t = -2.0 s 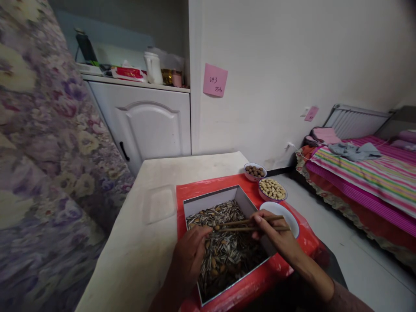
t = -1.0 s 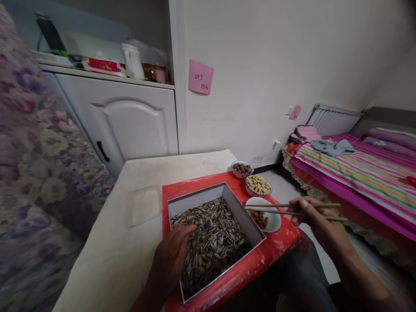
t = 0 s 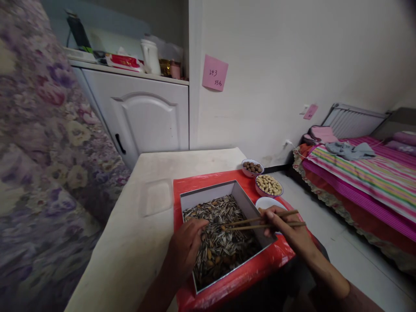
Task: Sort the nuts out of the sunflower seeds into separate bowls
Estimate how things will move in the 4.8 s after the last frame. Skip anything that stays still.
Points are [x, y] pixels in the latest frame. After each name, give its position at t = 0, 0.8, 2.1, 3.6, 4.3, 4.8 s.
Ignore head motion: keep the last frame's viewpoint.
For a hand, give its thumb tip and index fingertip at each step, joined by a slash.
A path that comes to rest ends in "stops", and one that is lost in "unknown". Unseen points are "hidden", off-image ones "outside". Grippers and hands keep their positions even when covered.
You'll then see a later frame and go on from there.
pair of wooden chopsticks: [261, 223] [325, 214] [265, 221] [303, 212] [310, 217] [260, 232]
brown almond: [223, 227] [278, 206] hidden hidden hidden hidden
right hand: [267, 212]/[263, 219] [328, 205]/[321, 207] [267, 214]/[260, 217] [313, 204]/[304, 204] [320, 207]/[308, 208] [260, 221]/[255, 227]

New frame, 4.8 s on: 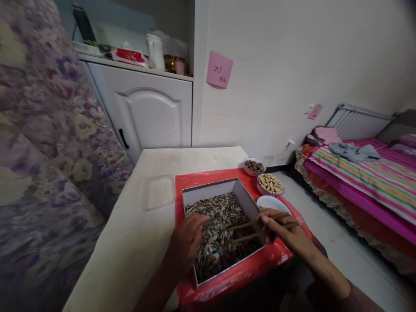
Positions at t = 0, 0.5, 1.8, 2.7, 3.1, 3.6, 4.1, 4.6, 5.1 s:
pair of wooden chopsticks: [261, 229] [261, 232] [265, 232] [298, 215] [336, 223] [300, 212] [259, 241] [258, 240] [288, 221]
brown almond: hidden [220, 245] [220, 245] [249, 215] hidden hidden hidden hidden hidden
brown almond: hidden hidden hidden hidden hidden hidden [219, 246] [220, 247] [236, 218]
right hand: [261, 217]/[256, 224] [262, 220]/[259, 232] [266, 220]/[266, 234] [313, 205]/[305, 209] [350, 214]/[342, 217] [303, 206]/[294, 207] [258, 230]/[255, 241] [260, 229]/[257, 239] [298, 211]/[291, 216]

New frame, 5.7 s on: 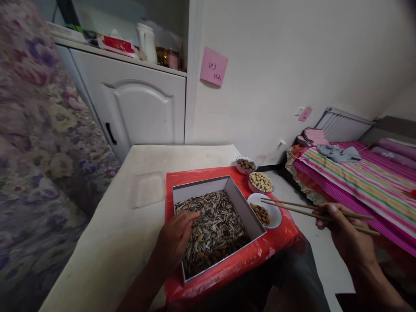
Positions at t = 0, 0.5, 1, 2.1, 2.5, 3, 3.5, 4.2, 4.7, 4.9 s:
pair of wooden chopsticks: [318, 213] [242, 241] [241, 241] [248, 238] [243, 241] [248, 234] [241, 230] [241, 228] [310, 209] [327, 215]
brown almond: hidden hidden hidden hidden hidden hidden [204, 245] [206, 241] [254, 204] hidden
right hand: [328, 206]/[321, 206] [245, 226]/[243, 237] [243, 227]/[243, 238] [250, 225]/[252, 237] [242, 230]/[242, 241] [253, 218]/[253, 230] [243, 216]/[245, 230] [244, 216]/[245, 228] [320, 201]/[315, 204] [340, 204]/[332, 207]

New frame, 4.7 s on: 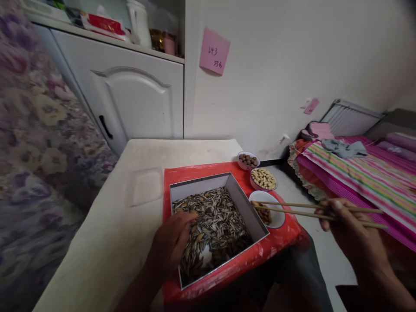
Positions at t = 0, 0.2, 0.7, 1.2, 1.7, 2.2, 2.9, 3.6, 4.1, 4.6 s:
pair of wooden chopsticks: [318, 212] [338, 219] [258, 220] [254, 209] [258, 209] [249, 215] [244, 228] [249, 233] [245, 236] [257, 227]
right hand: [331, 204]/[324, 207] [353, 209]/[343, 211] [257, 198]/[255, 212] [258, 197]/[253, 206] [261, 197]/[257, 206] [250, 206]/[247, 212] [245, 219]/[244, 229] [249, 222]/[249, 234] [242, 225]/[242, 237] [264, 213]/[262, 223]

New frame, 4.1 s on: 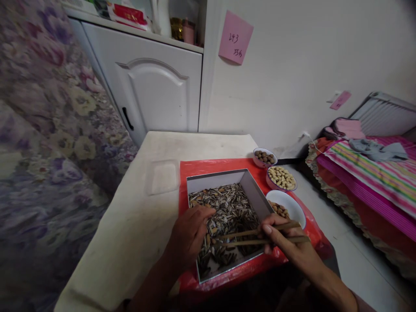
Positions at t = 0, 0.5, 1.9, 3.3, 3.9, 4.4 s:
pair of wooden chopsticks: [265, 236] [279, 227] [277, 231] [264, 231] [257, 233] [292, 221]
brown almond: hidden hidden hidden hidden [212, 235] [232, 215]
right hand: [263, 224]/[261, 236] [288, 214]/[284, 224] [281, 218]/[280, 233] [271, 220]/[268, 230] [263, 221]/[261, 232] [307, 210]/[299, 216]

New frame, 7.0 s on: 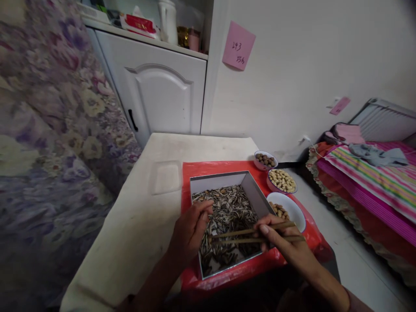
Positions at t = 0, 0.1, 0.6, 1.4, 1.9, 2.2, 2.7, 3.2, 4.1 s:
pair of wooden chopsticks: [257, 235] [256, 233] [261, 232] [255, 235] [269, 232] [309, 230] [272, 236] [257, 237] [370, 223]
right hand: [259, 225]/[254, 233] [258, 224]/[253, 232] [267, 219]/[264, 230] [259, 226]/[255, 236] [278, 219]/[274, 229] [318, 218]/[309, 224] [275, 223]/[269, 230] [258, 227]/[254, 237] [391, 219]/[376, 216]

